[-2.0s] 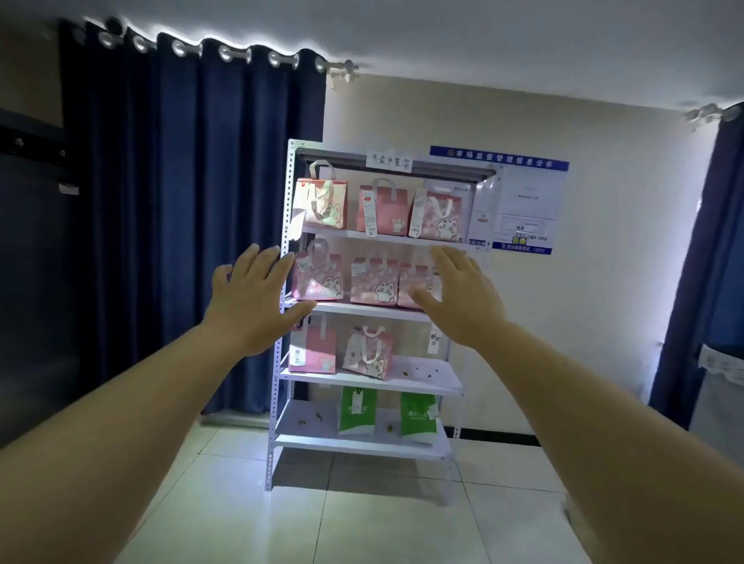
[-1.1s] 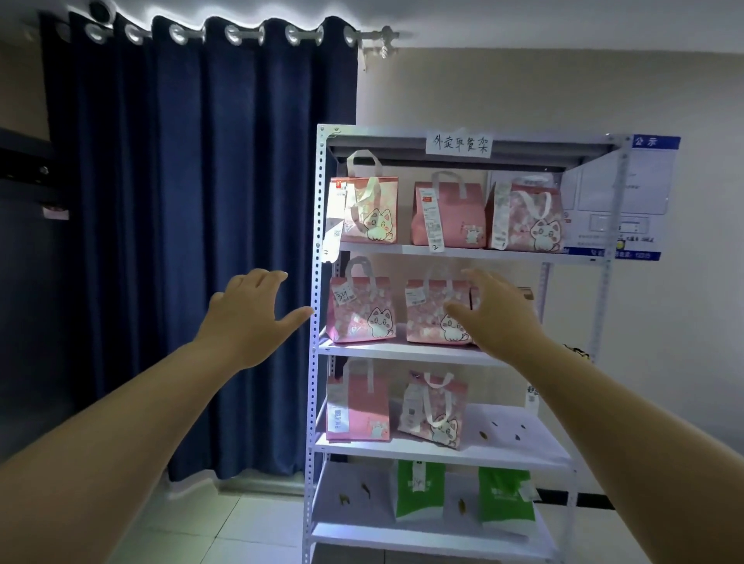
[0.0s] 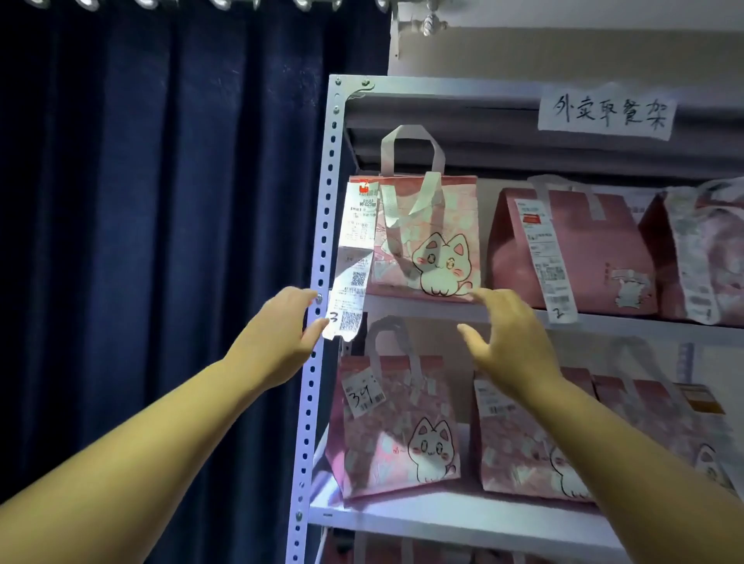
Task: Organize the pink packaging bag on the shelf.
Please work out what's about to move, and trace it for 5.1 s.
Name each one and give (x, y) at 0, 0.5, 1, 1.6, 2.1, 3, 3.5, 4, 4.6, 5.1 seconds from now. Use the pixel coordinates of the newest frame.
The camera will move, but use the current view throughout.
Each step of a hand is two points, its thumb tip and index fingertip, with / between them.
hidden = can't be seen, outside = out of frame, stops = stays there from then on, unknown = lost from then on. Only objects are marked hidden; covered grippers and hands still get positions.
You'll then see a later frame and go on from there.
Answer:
pink cat-print bag with receipt marked 1: (703, 256) (703, 256) (703, 256) (703, 256) (703, 256) (703, 256) (703, 256) (703, 256) (693, 258) (683, 259)
left hand: (325, 316)/(315, 287) (330, 282)/(334, 265) (327, 274)/(334, 262) (439, 276)/(435, 271) (536, 287)/(536, 265) (518, 291)/(513, 264) (584, 305)/(584, 287) (677, 311)/(669, 294) (696, 302)/(686, 276) (705, 310)/(695, 291)
right hand: (461, 324)/(471, 290) (445, 296)/(476, 257) (462, 292)/(483, 262) (538, 291)/(546, 281) (632, 293)/(651, 266) (622, 287)/(634, 276) (679, 300)/(688, 293) outside outside outside

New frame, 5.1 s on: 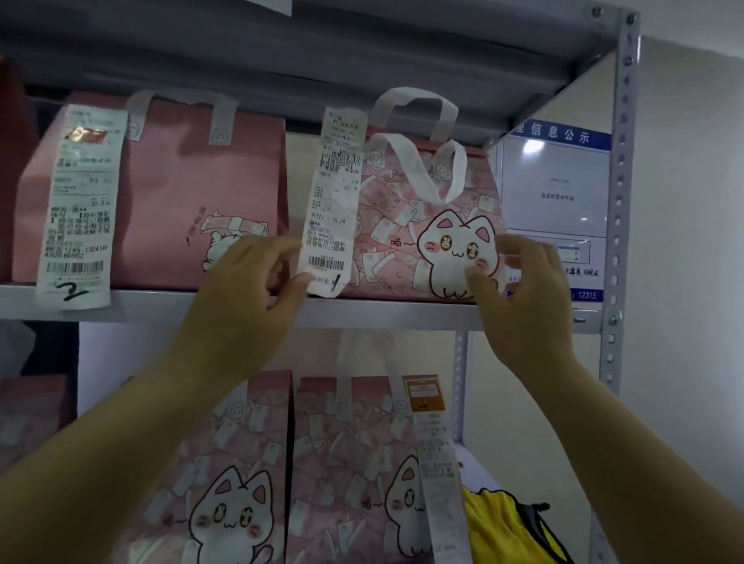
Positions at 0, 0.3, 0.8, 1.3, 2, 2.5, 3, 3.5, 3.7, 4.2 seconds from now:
pink cat-print bag with label J8022: (203, 477) (203, 477) (203, 477) (203, 477) (203, 477) (203, 477) (203, 477) (200, 462) (200, 463) (178, 469)
left hand: (306, 273)/(301, 243) (222, 332)/(219, 305) outside outside outside outside outside (82, 526)/(81, 490) (74, 524)/(88, 490) (55, 521)/(56, 500)
right hand: (471, 266)/(496, 237) (370, 313)/(385, 287) outside/(31, 501) outside outside/(20, 485) outside/(26, 494) (160, 551)/(184, 526) (250, 509)/(288, 466) (247, 507)/(281, 463) (242, 498)/(263, 471)

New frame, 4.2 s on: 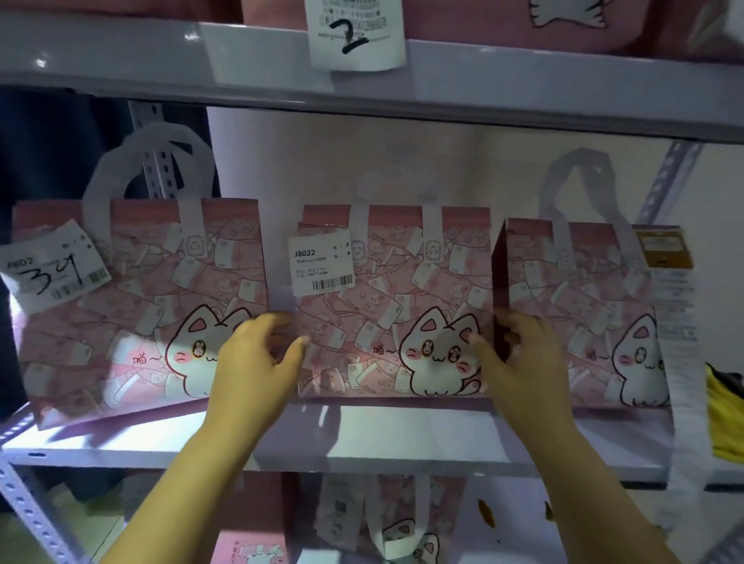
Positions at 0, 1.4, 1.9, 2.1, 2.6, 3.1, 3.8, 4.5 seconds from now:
pink cat-print bag with label J8022: (393, 302) (423, 309) stops
pink cat-print bag with long orange-topped receipt: (587, 314) (575, 308) (590, 313) (606, 318) (710, 360) outside hidden hidden
left hand: (304, 336)/(295, 318) (537, 367)/(517, 328) (532, 371)/(520, 336) (537, 376)/(530, 336) (595, 426)/(610, 372) outside unknown
right hand: (473, 336)/(488, 313) (683, 378)/(706, 339) (692, 374)/(691, 361) (715, 377)/(712, 363) outside outside unknown

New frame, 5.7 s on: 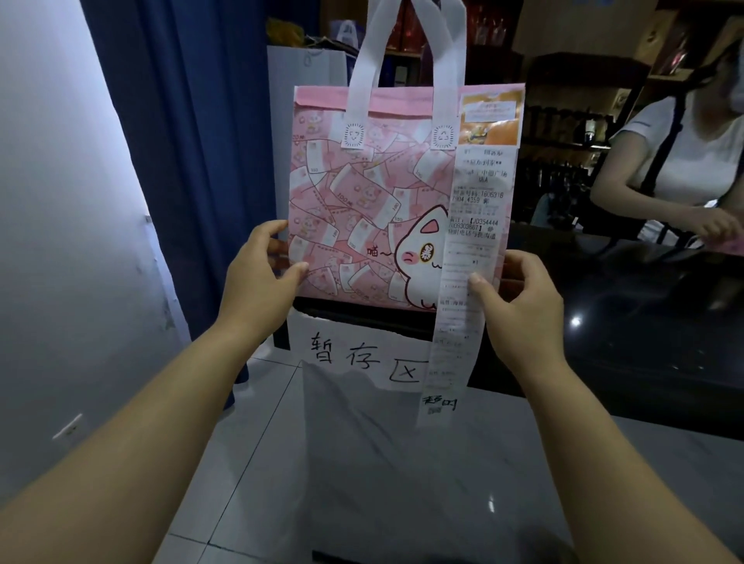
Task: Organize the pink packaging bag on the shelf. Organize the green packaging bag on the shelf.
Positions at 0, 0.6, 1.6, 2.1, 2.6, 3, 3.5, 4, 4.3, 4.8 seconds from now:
left hand: (310, 260)/(293, 223) (283, 304)/(271, 272) unknown
right hand: (472, 271)/(486, 254) (482, 302)/(491, 284) unknown

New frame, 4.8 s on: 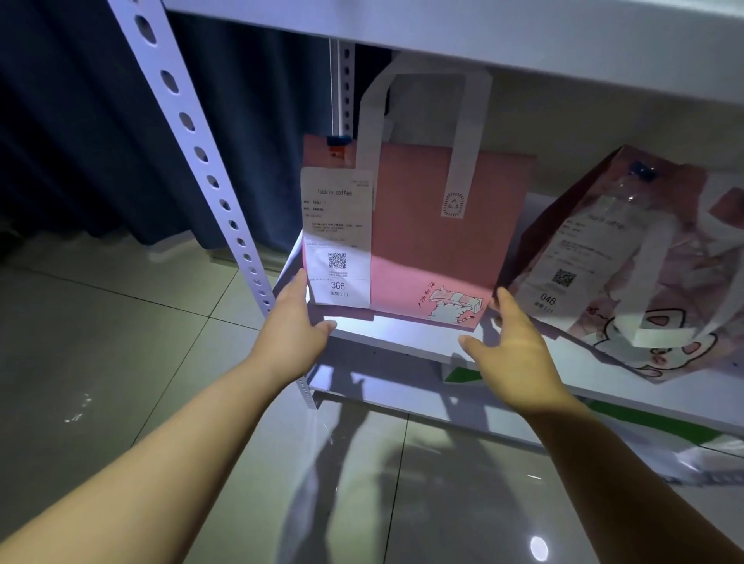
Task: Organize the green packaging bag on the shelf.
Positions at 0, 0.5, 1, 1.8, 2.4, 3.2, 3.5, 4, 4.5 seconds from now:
plain pink bag with receipt 366: (409, 233) (391, 237) (391, 237) (391, 237) (391, 237) (391, 237) (391, 237) hidden hidden
pink cat-print bag with receipt 046: (639, 265) (639, 265) (639, 265) (655, 255) (657, 274) (631, 369) stops
left hand: (329, 319)/(326, 269) (366, 319)/(345, 285) (539, 336)/(530, 296) (531, 288)/(564, 276) (570, 328)/(569, 306) (529, 460)/(529, 450) (513, 452)/(516, 446) (483, 409)/(482, 402) (468, 381)/(447, 367)
right hand: (462, 334)/(498, 282) (513, 329)/(516, 316) (666, 376)/(689, 357) (687, 369)/(726, 325) (708, 384)/(729, 356) (627, 504)/(624, 506) (592, 471)/(588, 466) (536, 420)/(537, 421) (519, 389)/(546, 368)

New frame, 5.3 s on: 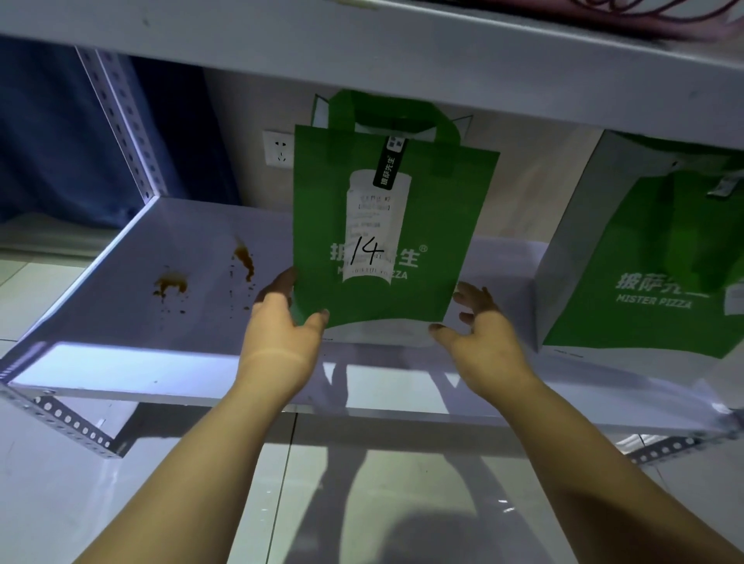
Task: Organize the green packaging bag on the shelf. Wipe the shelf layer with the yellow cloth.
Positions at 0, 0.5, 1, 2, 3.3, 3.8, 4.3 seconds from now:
green pizza bag with small barcode label: (657, 262) (657, 262) (657, 262) (689, 277) outside stops
left hand: (320, 305)/(297, 279) (457, 341)/(448, 318) (675, 374)/(663, 352) (633, 319)/(616, 275) unknown
right hand: (426, 320)/(439, 288) (562, 359)/(573, 346) outside (711, 369)/outside outside unknown

